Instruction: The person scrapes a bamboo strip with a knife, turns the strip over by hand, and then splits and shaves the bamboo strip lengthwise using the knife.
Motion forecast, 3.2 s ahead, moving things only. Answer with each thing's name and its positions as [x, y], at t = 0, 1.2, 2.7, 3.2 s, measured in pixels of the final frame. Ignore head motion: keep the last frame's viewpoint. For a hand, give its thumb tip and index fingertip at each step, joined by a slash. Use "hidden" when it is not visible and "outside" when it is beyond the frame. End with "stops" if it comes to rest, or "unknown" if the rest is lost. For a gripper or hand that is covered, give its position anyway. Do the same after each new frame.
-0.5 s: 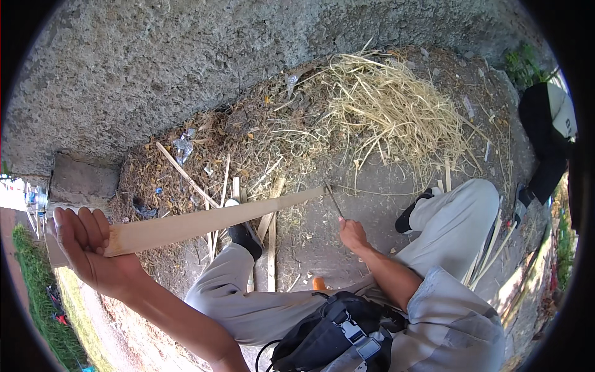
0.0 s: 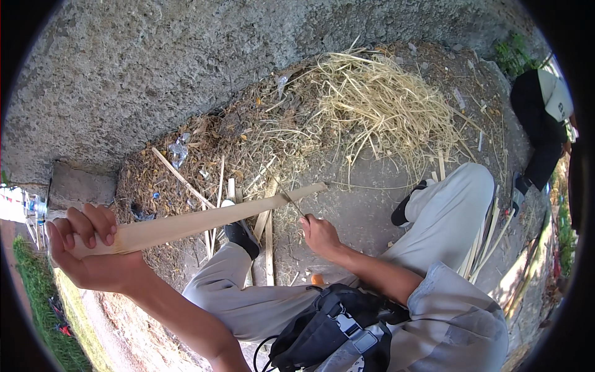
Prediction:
long flat bamboo strip: [200, 221] hidden [212, 230] [215, 221]
knife: [299, 210] [317, 206] [304, 210] [307, 207]
right hand: [302, 219]/[306, 219] [321, 213]/[327, 217] [310, 214]/[314, 220] [310, 213]/[313, 219]

